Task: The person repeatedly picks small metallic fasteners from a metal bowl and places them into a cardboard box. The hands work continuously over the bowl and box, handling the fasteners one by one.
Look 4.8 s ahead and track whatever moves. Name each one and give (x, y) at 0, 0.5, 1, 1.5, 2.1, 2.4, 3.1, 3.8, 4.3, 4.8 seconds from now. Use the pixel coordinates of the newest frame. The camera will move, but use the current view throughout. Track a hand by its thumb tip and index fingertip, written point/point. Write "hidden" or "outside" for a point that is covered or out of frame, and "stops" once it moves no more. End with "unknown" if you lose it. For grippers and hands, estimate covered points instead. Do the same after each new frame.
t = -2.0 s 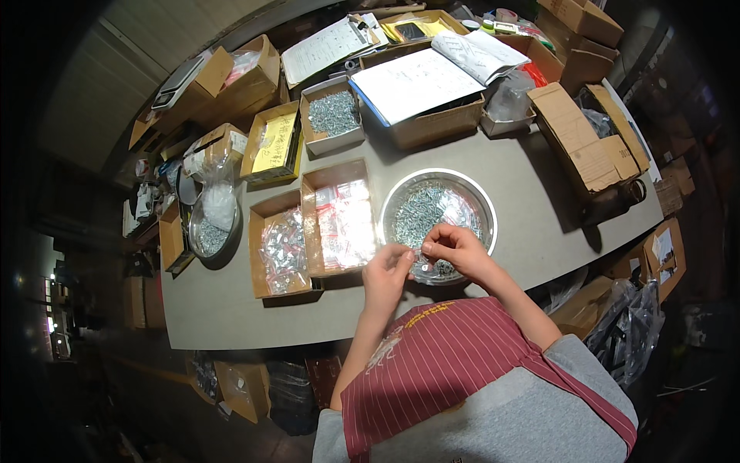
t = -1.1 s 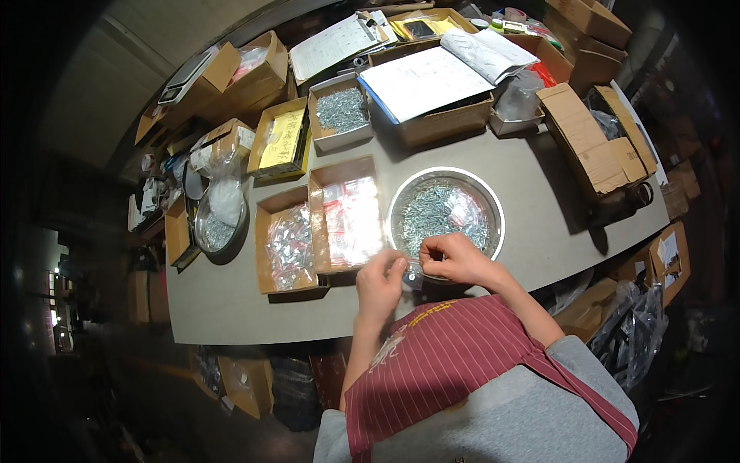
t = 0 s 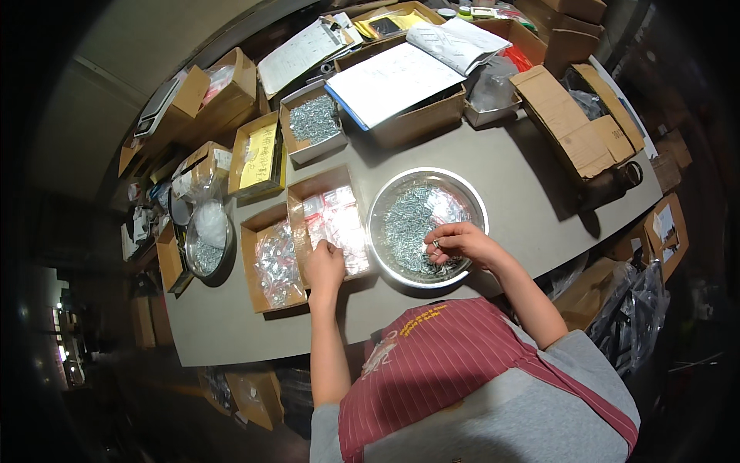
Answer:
small clear zip bag: (331, 243) (330, 240) (332, 241) (331, 246) (395, 257) (406, 271) (411, 272) (409, 278) (413, 262) (410, 265)
handful of small metal screws: (436, 244) (433, 246) (435, 248) (432, 251) hidden hidden hidden hidden hidden (407, 239)
left hand: (337, 250)/(332, 252) (328, 246)/(328, 242) (330, 247)/(329, 242) (332, 244)/(330, 243) (403, 264)/(397, 244) (400, 267)/(392, 247) (413, 268)/(406, 276) (411, 272)/(407, 275) (419, 270)/(408, 250) (423, 265)/(408, 253)
right hand: (438, 242)/(429, 243) (440, 243)/(427, 240) (438, 244)/(427, 243) (435, 244)/(429, 244) (401, 255)/(407, 259) (412, 267)/(412, 268) (415, 272)/(422, 274) (417, 266)/(421, 261) (423, 255)/(423, 260) (402, 212)/(398, 225)

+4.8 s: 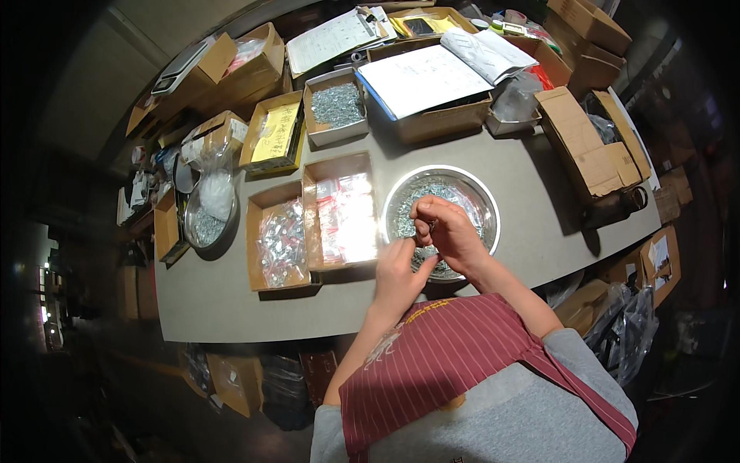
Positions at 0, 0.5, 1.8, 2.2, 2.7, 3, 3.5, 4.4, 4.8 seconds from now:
small clear zip bag: (421, 258) (417, 255) (410, 274) (299, 250) hidden hidden hidden hidden hidden
handful of small metal screws: (425, 230) (418, 247) (410, 278) hidden hidden hidden hidden hidden hidden
handful of small metal screws: hidden hidden hidden hidden (428, 255) (438, 249) (438, 240) (433, 249) (433, 244)
left hand: (434, 260)/(421, 246) (427, 256)/(417, 232) (404, 256)/(404, 262) (318, 247)/(319, 249) (362, 245)/(352, 238) (369, 244)/(363, 244) (354, 233)/(354, 229) stops
right hand: (424, 203)/(418, 215) (425, 209)/(404, 216) (413, 257)/(413, 260) (429, 242)/(429, 245) (434, 265)/(434, 260) (435, 248)/(435, 251) (442, 219)/(430, 233) (431, 253)/(430, 249) (436, 234)/(427, 239)

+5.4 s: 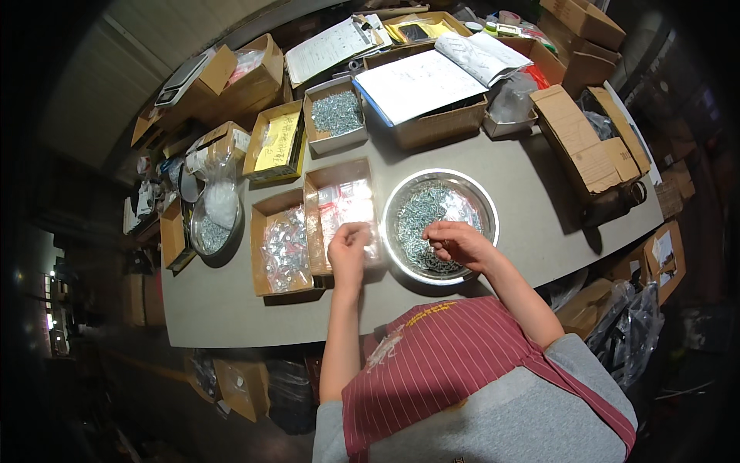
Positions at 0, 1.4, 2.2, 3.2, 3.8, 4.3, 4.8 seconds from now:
small clear zip bag: (363, 237) (416, 263) (417, 276) (421, 262) (416, 259) (398, 252) (381, 261)
handful of small metal screws: (430, 237) hidden hidden (422, 240) (418, 253) (397, 255) (383, 266)
left hand: (365, 230)/(364, 230) (420, 259)/(412, 264) (416, 270)/(410, 271) (435, 265)/(421, 251) (429, 260)/(416, 245) (413, 252)/(398, 235) (366, 256)/(386, 239)
right hand: (430, 228)/(422, 235) (421, 265)/(428, 269) (428, 265)/(431, 260) (425, 223)/(417, 225) (429, 224)/(396, 224) (427, 229)/(412, 216) (436, 266)/(432, 260)

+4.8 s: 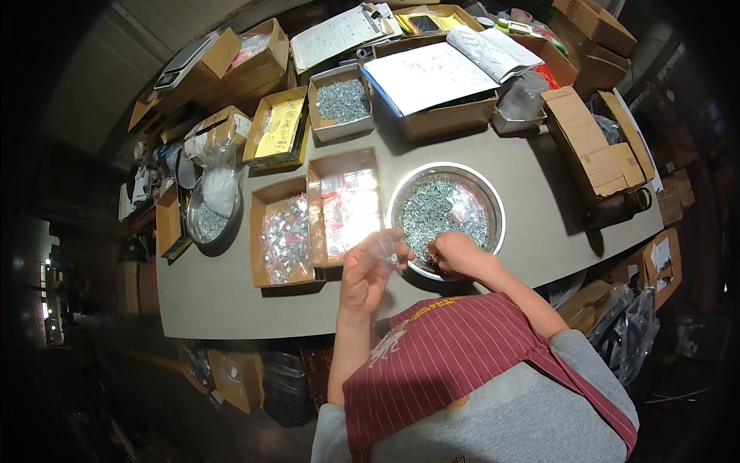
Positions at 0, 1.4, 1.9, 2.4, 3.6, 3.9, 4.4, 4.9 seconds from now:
small clear zip bag: (390, 253) (414, 247) (415, 261) (337, 242) hidden hidden hidden hidden
small clear zip bag: hidden hidden hidden hidden (466, 210) (439, 239) (445, 268) (456, 266)
left hand: (376, 248)/(395, 232) (413, 247)/(411, 235) (412, 246)/(408, 247) (354, 235)/(354, 232) (389, 238)/(376, 224) (439, 247)/(436, 240) (440, 258)/(437, 257) (442, 249)/(436, 245)
right hand: (440, 261)/(436, 254) (429, 238)/(428, 232) (419, 251)/(420, 247) (430, 230)/(434, 234) (473, 207)/(482, 218) (451, 234)/(451, 228) (446, 254)/(447, 250) (461, 263)/(462, 264)

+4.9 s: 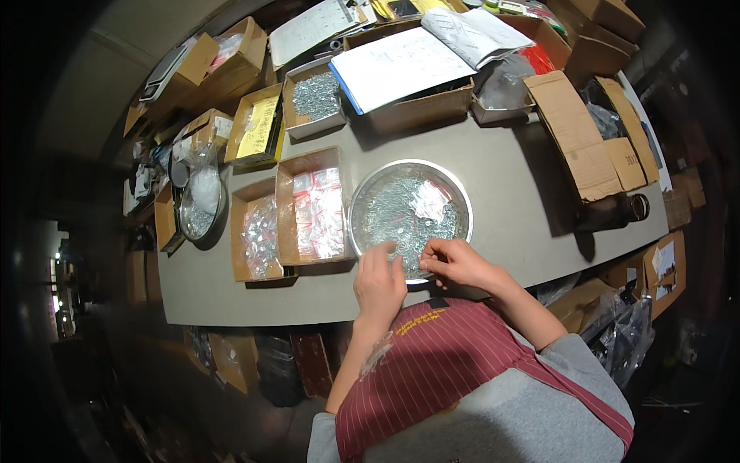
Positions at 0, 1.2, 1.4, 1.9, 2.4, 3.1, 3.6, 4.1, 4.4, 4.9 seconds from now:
small clear zip bag: (416, 269) (401, 256) (400, 255) (384, 246) (380, 243) (383, 249) (389, 249) stops
handful of small metal screws: hidden hidden hidden (425, 264) (425, 247) (421, 244) (422, 249) (414, 247) (420, 243) (424, 254)
left hand: (399, 252)/(393, 248) (402, 261)/(399, 238) (399, 260)/(396, 240) (388, 251)/(386, 234) (388, 247)/(383, 230) (390, 253)/(386, 236) stops
right hand: (423, 265)/(427, 265) (412, 250)/(416, 253) (413, 249)/(416, 255) (424, 266)/(426, 256) (432, 224)/(423, 243) (432, 253)/(421, 236) (428, 246)/(423, 239) (421, 241)/(414, 238) (426, 232)/(418, 241) (420, 258)/(425, 255)

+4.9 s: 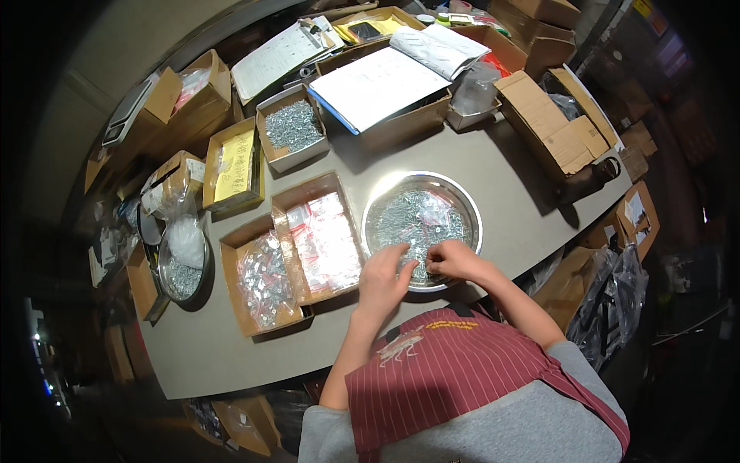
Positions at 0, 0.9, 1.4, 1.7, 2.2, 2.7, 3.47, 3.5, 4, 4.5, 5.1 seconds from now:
small clear zip bag: (408, 260) (428, 266) (426, 265) (426, 261) (417, 255) (419, 258) (417, 273) (417, 275) (260, 284) hidden hidden
handful of small metal screws: (432, 263) (436, 241) (433, 252) (432, 259) (416, 259) (418, 262) (418, 278) (418, 279) (260, 287) hidden hidden
handful of small metal screws: hidden hidden hidden hidden hidden hidden hidden hidden hidden (411, 222) (422, 259)
left hand: (413, 262)/(406, 247) (438, 267)/(430, 250) (432, 263)/(429, 244) (436, 260)/(429, 240) (421, 258)/(416, 238) (424, 259)/(417, 243) (415, 263)/(411, 261) (413, 265)/(409, 262) (264, 274)/(261, 269) (348, 256)/(343, 244) (408, 259)/(404, 256)
right hand: (430, 267)/(434, 264) (448, 223)/(435, 228) (443, 232)/(431, 235) (446, 234)/(426, 234) (425, 257)/(424, 240) (430, 249)/(433, 247) (421, 265)/(425, 263) (420, 267)/(424, 264) (423, 258)/(428, 248) (416, 235)/(408, 225) (422, 265)/(422, 264)

